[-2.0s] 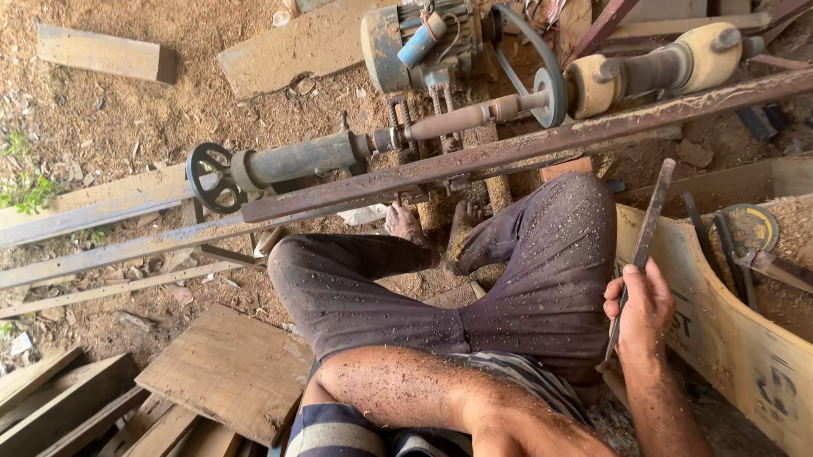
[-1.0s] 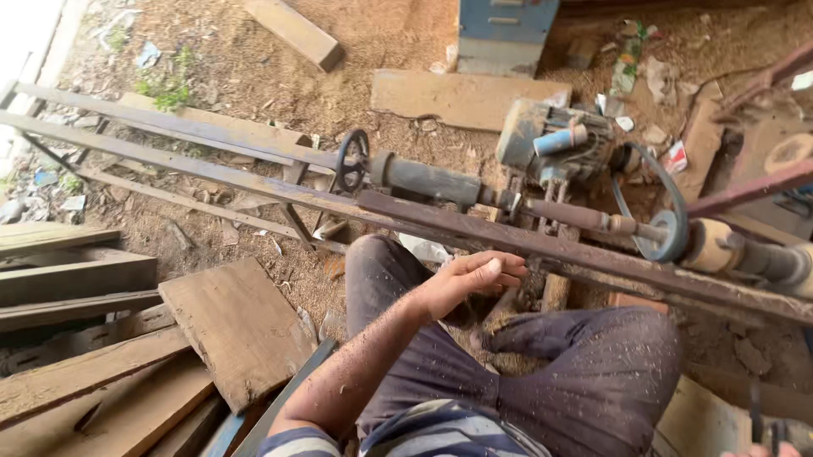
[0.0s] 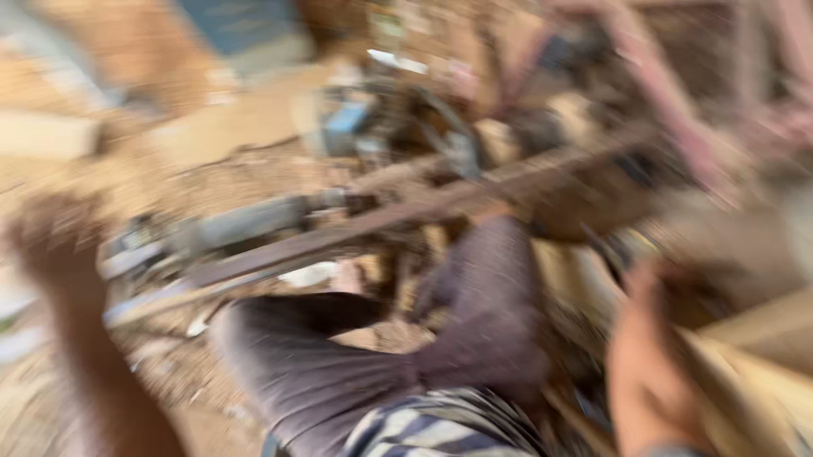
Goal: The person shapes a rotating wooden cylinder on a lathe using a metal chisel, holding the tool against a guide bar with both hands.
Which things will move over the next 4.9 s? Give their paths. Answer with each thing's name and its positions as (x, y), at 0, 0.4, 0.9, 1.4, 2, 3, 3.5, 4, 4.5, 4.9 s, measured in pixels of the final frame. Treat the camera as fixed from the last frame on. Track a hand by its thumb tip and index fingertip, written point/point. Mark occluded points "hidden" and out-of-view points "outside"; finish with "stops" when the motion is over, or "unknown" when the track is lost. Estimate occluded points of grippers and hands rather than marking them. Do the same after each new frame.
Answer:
wide chisel with wooden handle: hidden hidden (64, 189) (394, 270) (403, 269) (400, 266) (400, 266) (397, 267) (391, 268) (390, 268)
left hand: (5, 239)/(17, 213) outside (104, 211)/(156, 214) (386, 298)/(389, 287) (373, 273)/(396, 236) (379, 264)/(389, 233) (383, 261)/(394, 229) (379, 259)/(390, 228) (371, 256)/(385, 227) (374, 259)/(383, 228)
right hand: (619, 219)/(627, 212) (553, 194)/(560, 182) (441, 252)/(433, 237) (406, 308)/(400, 299) (409, 295)/(412, 266) (409, 290)/(411, 263) (403, 286)/(408, 262) (400, 287)/(406, 261) (395, 288)/(402, 263) (392, 289)/(399, 263)

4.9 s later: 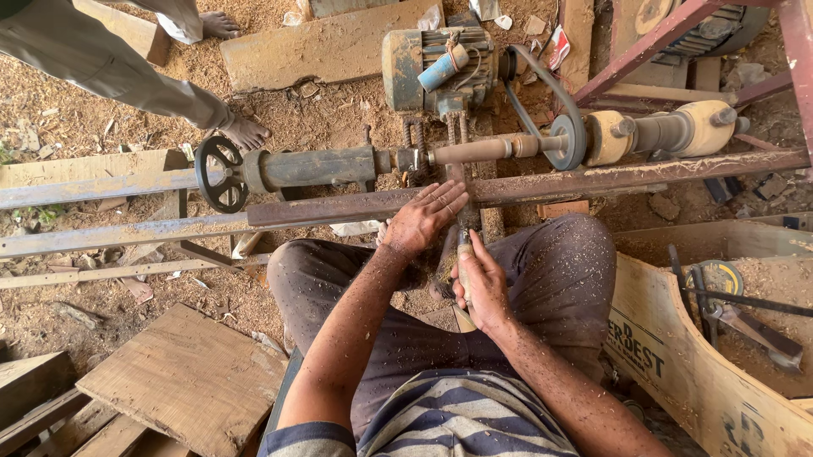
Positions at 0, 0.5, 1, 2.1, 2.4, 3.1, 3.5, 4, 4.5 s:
left hand: (447, 219)/(467, 190) (439, 218)/(462, 191) (435, 216)/(459, 190) (432, 217)/(459, 192) (427, 215)/(458, 193) (438, 217)/(464, 192) (442, 215)/(469, 190) (443, 217)/(473, 191) (456, 220)/(478, 195)

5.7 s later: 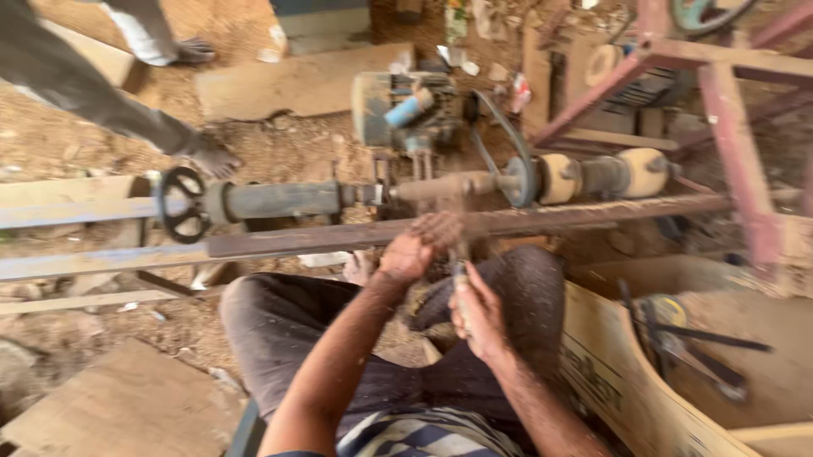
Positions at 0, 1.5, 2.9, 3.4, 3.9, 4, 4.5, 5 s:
wide chisel with wooden handle: (457, 267) (470, 260) (437, 266) (428, 266) (423, 266) (423, 267) (415, 266) (471, 271)
left hand: (437, 249)/(462, 224) (448, 243)/(471, 220) (423, 252)/(438, 223) (411, 251)/(428, 223) (406, 252)/(426, 225) (403, 249)/(425, 224) (392, 244)/(418, 222) (398, 311)/(388, 315)
right hand: (460, 285)/(467, 260) (473, 285)/(479, 258) (438, 291)/(446, 264) (427, 292)/(437, 263) (423, 291)/(433, 264) (422, 292)/(432, 265) (413, 290)/(425, 263) (461, 316)/(477, 284)

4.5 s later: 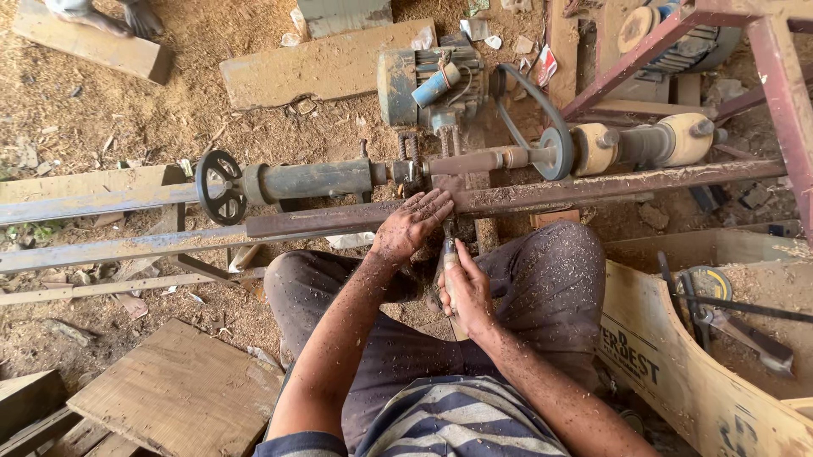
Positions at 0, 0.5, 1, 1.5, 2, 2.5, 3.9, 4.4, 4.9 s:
wide chisel with wooden handle: (450, 242) (508, 245) (421, 258) (510, 258) (449, 250) (445, 245) (442, 244) stops
left hand: (425, 222)/(452, 198) (433, 288)/(422, 293) (433, 311)/(419, 303) (452, 269)/(441, 252) (442, 242)/(449, 207) (429, 225)/(445, 199) (426, 223)/(441, 199) stops
right hand: (449, 265)/(459, 239) (499, 289)/(514, 259) (442, 285)/(442, 263) (514, 287)/(514, 264) (451, 274)/(448, 249) (443, 266)/(452, 240) (439, 267)/(448, 238) stops

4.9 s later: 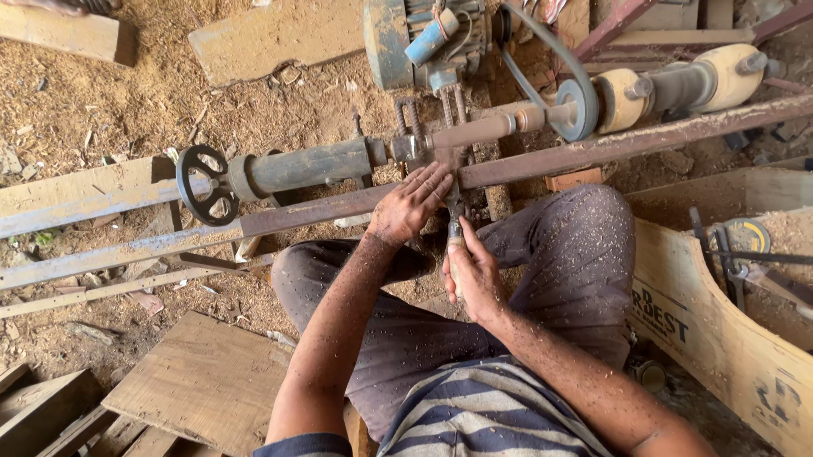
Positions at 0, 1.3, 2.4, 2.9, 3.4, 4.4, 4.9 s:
wide chisel with wooden handle: (455, 222) (454, 224) (462, 225) (465, 223) (463, 224) (483, 232) (468, 225)
left hand: (435, 199)/(450, 175) (434, 201)/(451, 173) (441, 201)/(457, 174) (445, 204)/(460, 174) (444, 200)/(459, 174) (456, 210)/(479, 180) (449, 203)/(464, 174)
right hand: (453, 251)/(462, 218) (452, 252)/(462, 219) (462, 251)/(469, 218) (467, 250)/(472, 217) (464, 249)/(471, 219) (488, 253)/(492, 223) (471, 249)/(476, 219)

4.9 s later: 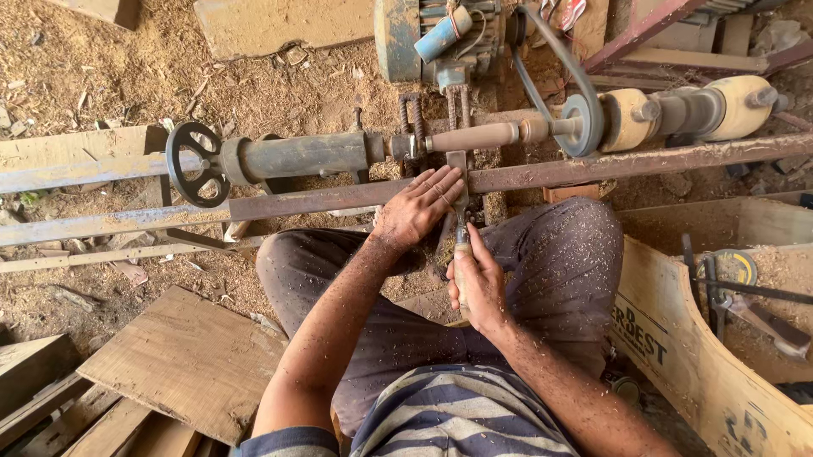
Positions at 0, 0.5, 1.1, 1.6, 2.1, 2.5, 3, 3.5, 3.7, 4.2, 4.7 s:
wide chisel with wooden handle: (461, 230) (460, 229) (464, 229) (464, 228) (473, 229) (477, 229) (484, 227) (492, 229) (495, 228) (501, 229) (507, 226)
left hand: (444, 205)/(462, 178) (443, 205)/(461, 177) (443, 206)/(462, 177) (445, 203)/(464, 177) (454, 205)/(472, 179) (456, 205)/(477, 178) (460, 204)/(483, 177) (466, 206)/(492, 176) (467, 205)/(494, 181) (473, 201)/(500, 178) (478, 195)/(504, 176)

